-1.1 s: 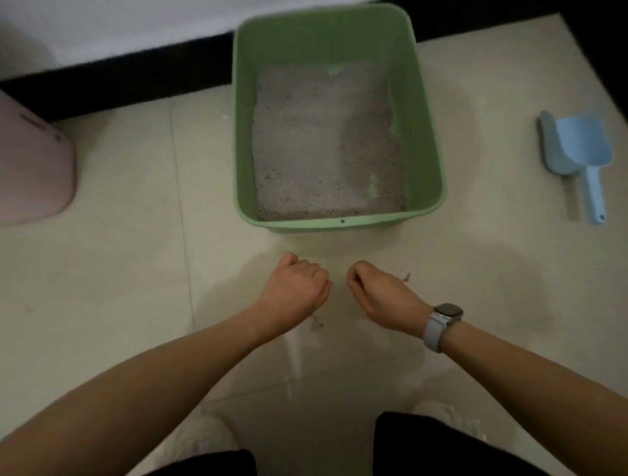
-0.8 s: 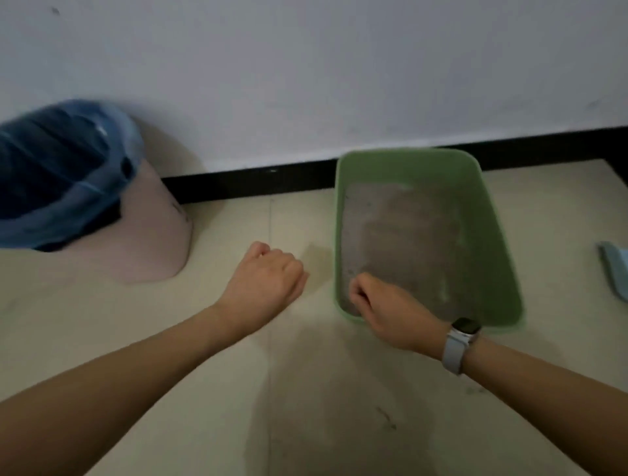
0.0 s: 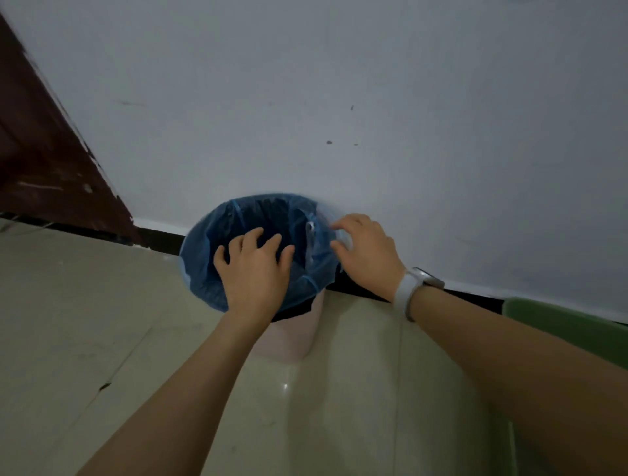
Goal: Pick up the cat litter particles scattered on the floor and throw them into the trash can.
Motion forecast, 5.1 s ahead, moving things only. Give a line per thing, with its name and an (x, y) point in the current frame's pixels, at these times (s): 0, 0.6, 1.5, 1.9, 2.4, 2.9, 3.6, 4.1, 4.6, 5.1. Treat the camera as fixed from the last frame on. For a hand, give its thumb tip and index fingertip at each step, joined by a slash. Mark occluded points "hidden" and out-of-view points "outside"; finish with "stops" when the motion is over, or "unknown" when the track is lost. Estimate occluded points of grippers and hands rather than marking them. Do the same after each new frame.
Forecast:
left hand: (286, 245)/(277, 241) outside outside outside outside outside outside outside (536, 393)/(502, 409) (282, 227)/(270, 178)
right hand: (332, 236)/(329, 225) outside outside outside outside outside outside outside (602, 451)/outside (299, 216)/(299, 192)

